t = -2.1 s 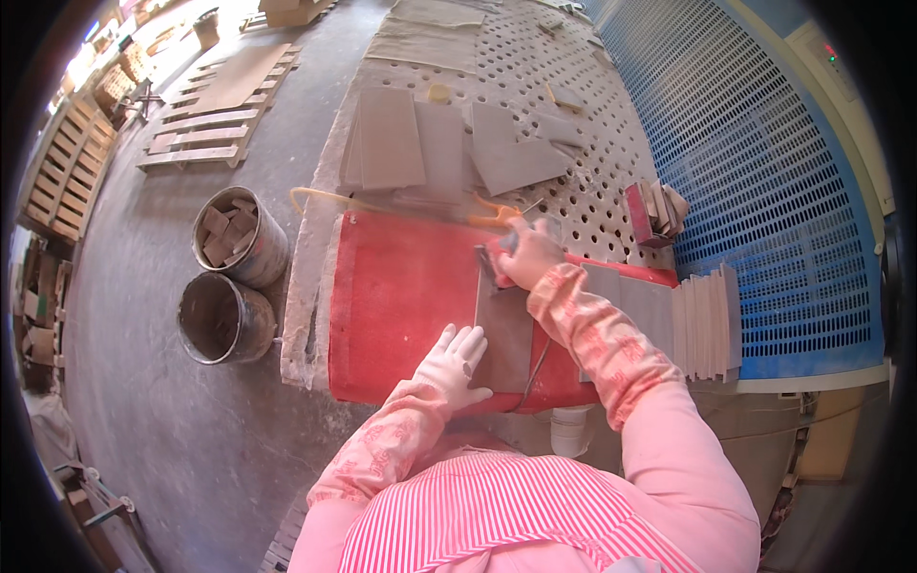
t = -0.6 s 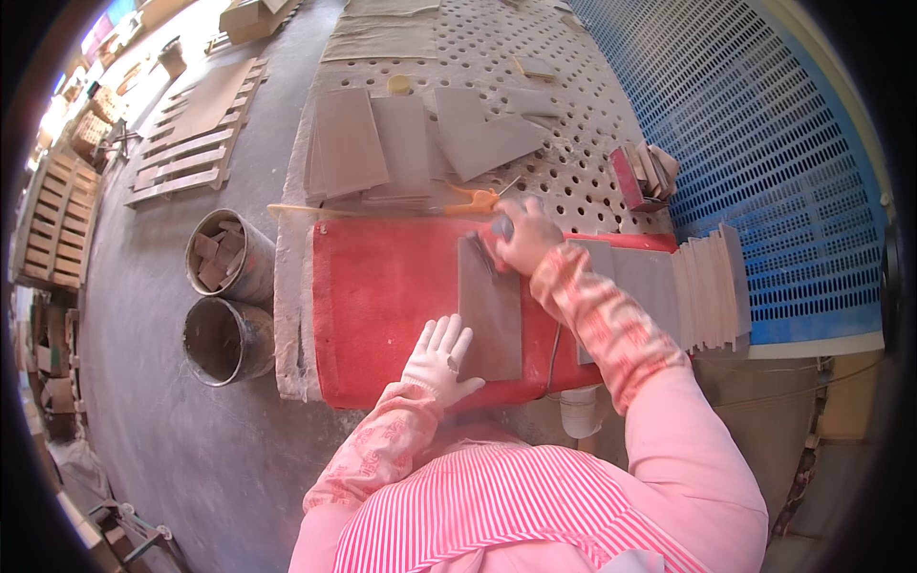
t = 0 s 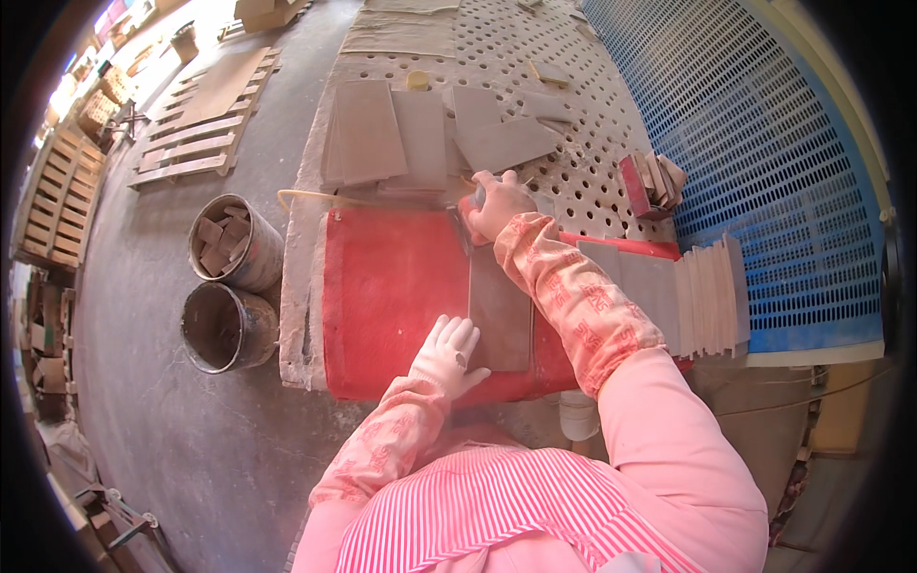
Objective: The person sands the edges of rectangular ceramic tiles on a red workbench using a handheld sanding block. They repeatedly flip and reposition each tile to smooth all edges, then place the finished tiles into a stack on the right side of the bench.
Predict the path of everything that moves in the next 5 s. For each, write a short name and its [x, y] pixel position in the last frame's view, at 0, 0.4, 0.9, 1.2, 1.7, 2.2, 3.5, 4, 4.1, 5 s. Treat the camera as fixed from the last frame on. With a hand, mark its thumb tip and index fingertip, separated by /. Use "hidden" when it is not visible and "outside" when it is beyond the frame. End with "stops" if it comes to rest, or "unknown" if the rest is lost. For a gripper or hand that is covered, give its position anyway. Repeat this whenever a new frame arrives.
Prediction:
red handheld sander: [474, 212] [500, 309] [479, 261] [509, 328] [510, 245] [484, 271] [503, 343] [481, 334] [491, 360] [499, 346]
gray rectangular tile: [500, 304] [502, 292] [499, 299] [499, 291] [493, 297] [506, 298] [479, 296] [481, 298] [483, 297] [491, 293]
left hand: [484, 372]/[471, 329] [484, 373]/[476, 339] [476, 371]/[475, 341] [477, 369]/[476, 344] [469, 366]/[469, 343] [498, 289]/[475, 251] [496, 355]/[494, 316] [476, 348]/[479, 310] [487, 377]/[492, 337] [496, 353]/[489, 310]
right hand: [467, 211]/[476, 184] [507, 317]/[503, 281] [477, 265]/[486, 230] [515, 337]/[518, 298] [508, 254]/[505, 221] [485, 250]/[472, 232] [494, 250]/[487, 230] [499, 245]/[492, 229] [500, 244]/[492, 229] [525, 240]/[516, 231]

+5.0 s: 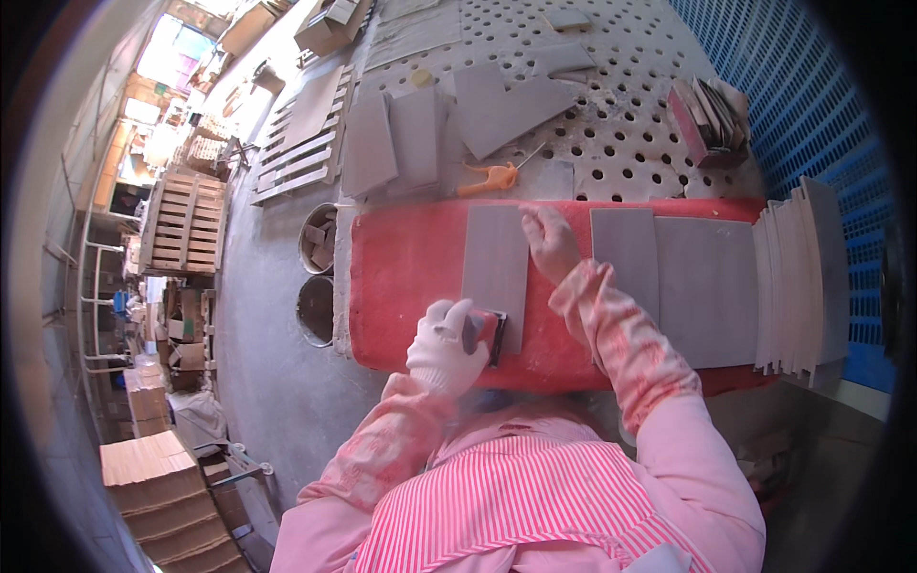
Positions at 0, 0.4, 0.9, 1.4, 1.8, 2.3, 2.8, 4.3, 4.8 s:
red handheld sander: [481, 334] [476, 296] [466, 240] [487, 343] [481, 343] [510, 337] [509, 195] [508, 350] [465, 216]
gray rectangular tile: [493, 278] [493, 278] [493, 278] [501, 276] [503, 278] [492, 281] [511, 278] [509, 279] [499, 282]
left hand: [481, 340]/[468, 297] [470, 329]/[467, 304] [435, 323]/[439, 312] [485, 243]/[492, 219] [500, 247]/[499, 203] [451, 265]/[447, 245] [483, 350]/[488, 325] [486, 350]/[488, 334] [474, 337]/[471, 323]
right hand: [526, 217]/[522, 209] [469, 306]/[470, 258] [466, 242]/[464, 203] [492, 364]/[470, 327] [482, 365]/[464, 339] [519, 364]/[503, 326] [502, 190]/[509, 156] [510, 370]/[508, 332] [467, 218]/[463, 189]

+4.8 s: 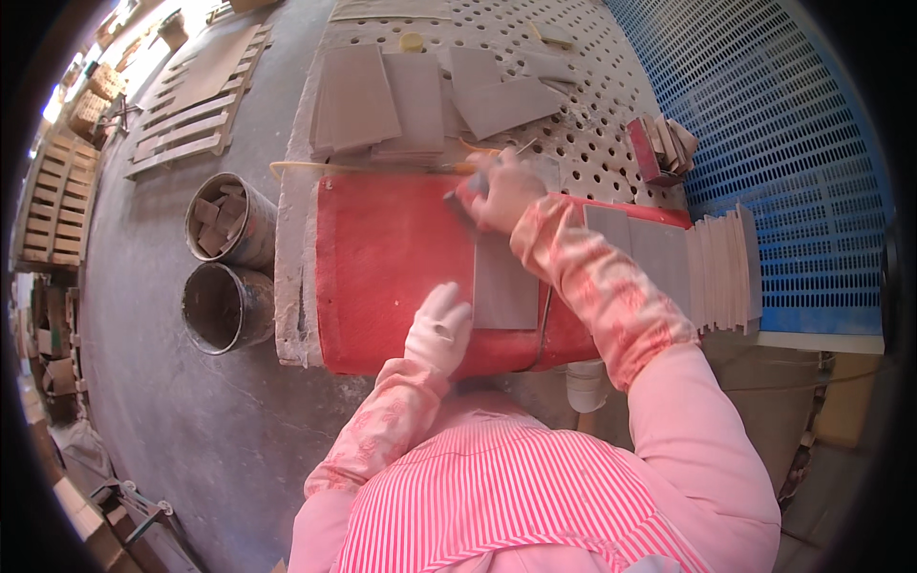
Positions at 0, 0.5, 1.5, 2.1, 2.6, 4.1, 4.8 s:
red handheld sander: [471, 193] [530, 265] [535, 271] [499, 261] [515, 362] [528, 340] [601, 444]
gray rectangular tile: [506, 264] [507, 254] [507, 254] [505, 249] [526, 292] [531, 275] [555, 265]
left hand: [464, 323]/[464, 308] [478, 335]/[483, 317] [482, 329]/[486, 305] [446, 260]/[450, 245] [529, 271]/[520, 215] [489, 326]/[475, 302] [456, 177]/[452, 151]
right hand: [476, 196]/[473, 164] [536, 272]/[533, 239] [538, 275]/[537, 243] [502, 281]/[494, 237] [500, 404]/[494, 376] [533, 368]/[505, 343] [598, 452]/[610, 432]

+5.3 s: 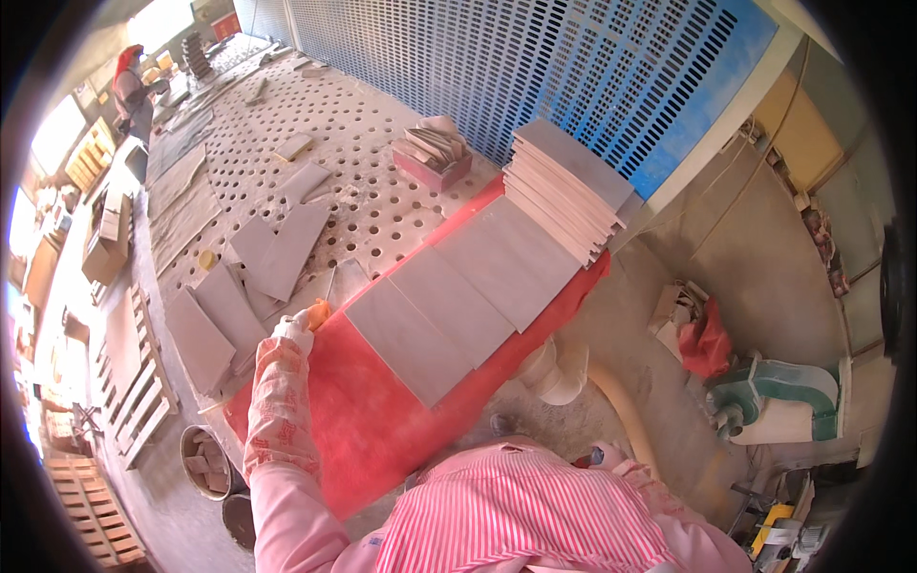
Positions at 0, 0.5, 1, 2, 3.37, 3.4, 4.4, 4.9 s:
red handheld sander: [589, 458] [604, 463] [597, 481] [596, 438] [576, 469] [577, 468] [608, 419] [599, 425]
gray rectangular tile: [407, 344] [407, 344] [407, 344] [407, 344] [399, 343] [400, 343] [442, 310] [490, 284]
orange air blow gun: [315, 314] [310, 313] [313, 313] [365, 397] [300, 316] stops
left hand: [305, 331]/[307, 311] [316, 331]/[304, 308] [327, 324]/[306, 307] [374, 400]/[355, 405] [365, 342]/[335, 325] [380, 349]/[348, 335] [410, 306]/[416, 313] [462, 282]/[462, 284]
right hand: [588, 470]/[590, 447] [607, 472]/[608, 447] [597, 490]/[598, 467] [587, 448]/[590, 431] [560, 479]/[573, 460] [560, 479]/[572, 460] [606, 424]/[606, 407] [589, 435]/[598, 419]

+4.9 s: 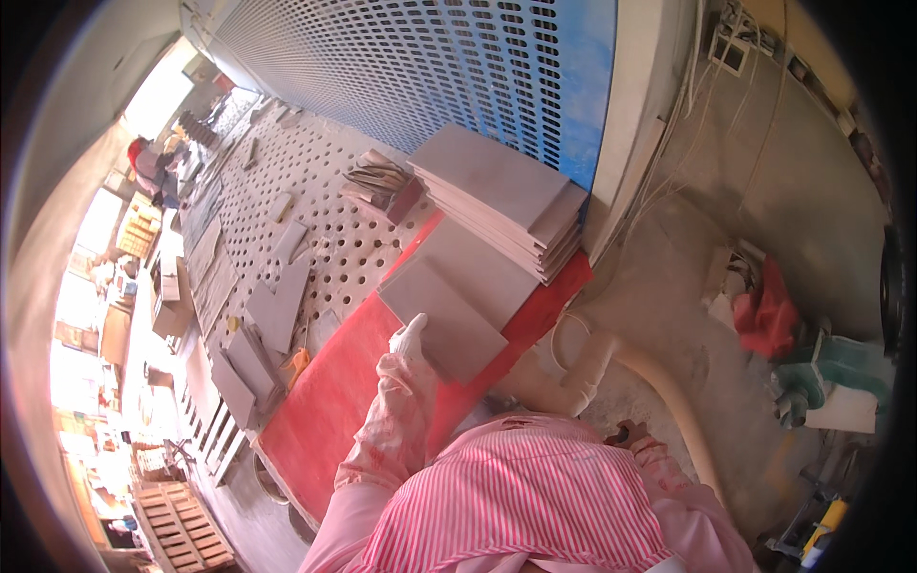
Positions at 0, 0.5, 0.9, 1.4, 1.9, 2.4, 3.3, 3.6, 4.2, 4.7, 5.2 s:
red handheld sander: [619, 435] [615, 438] hidden hidden hidden hidden [543, 386] [501, 382] [401, 385] [362, 359] [355, 364]
gray rectangular tile: [441, 318] [475, 277] [474, 276] [470, 207] [475, 179] stops
brownish-gray rectangular tile: [232, 385] [232, 385] [232, 385] [232, 385] [232, 385] [232, 385] [237, 390] [240, 391] [355, 406] [375, 408] [377, 418]
left hand: [420, 317]/[427, 316] [454, 273]/[460, 279] [458, 272]/[460, 271] [443, 195]/[453, 195] [484, 239]/[462, 225] [314, 394]/[313, 396] [266, 403]/[278, 400] [279, 397]/[280, 396] [395, 429]/[389, 418] [414, 424]/[405, 416] [414, 428]/[408, 420]
right hand: [604, 448]/[622, 427] [603, 452]/[616, 428] [604, 452]/[621, 433] [613, 434]/[624, 418] [616, 405]/[619, 381] [592, 386]/[589, 359] [559, 394]/[540, 358] [520, 389]/[492, 352] [417, 384]/[380, 366] [362, 359]/[338, 341] [354, 366]/[334, 347]

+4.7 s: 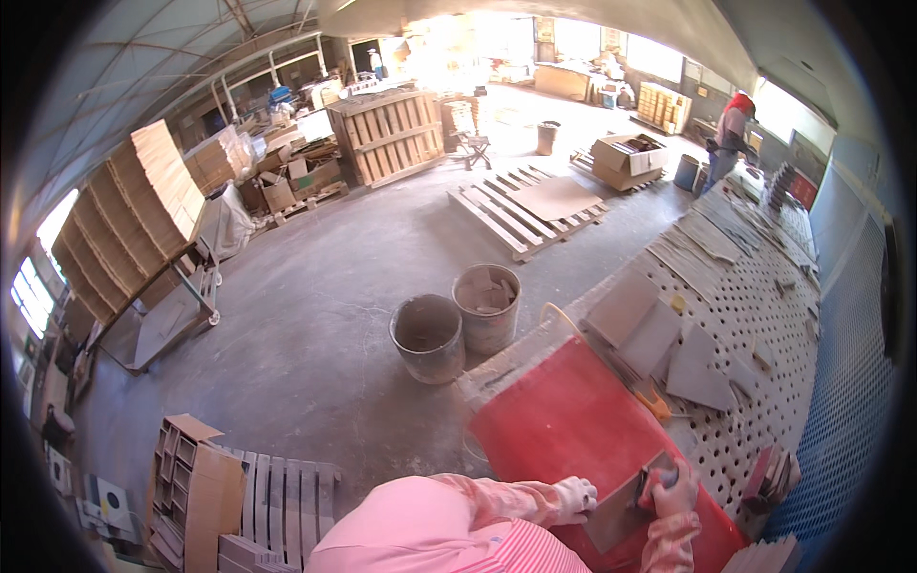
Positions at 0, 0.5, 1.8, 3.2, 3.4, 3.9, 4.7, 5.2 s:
red handheld sander: [658, 483] [655, 477] [666, 446] [667, 476] [669, 452] [675, 445] [667, 473] [659, 501]
brownish-gray rectangular tile: [625, 509] [619, 514] [642, 495] stops
left hand: [580, 520]/[589, 510] [582, 526]/[588, 518] [583, 534]/[611, 502] stops
right hand: [659, 484]/[678, 460] [654, 475]/[674, 456] [672, 449]/[685, 428] [667, 486]/[664, 469] [672, 463]/[678, 442] [679, 444]/[695, 433] [669, 474]/[690, 456] [661, 501]/[682, 491]

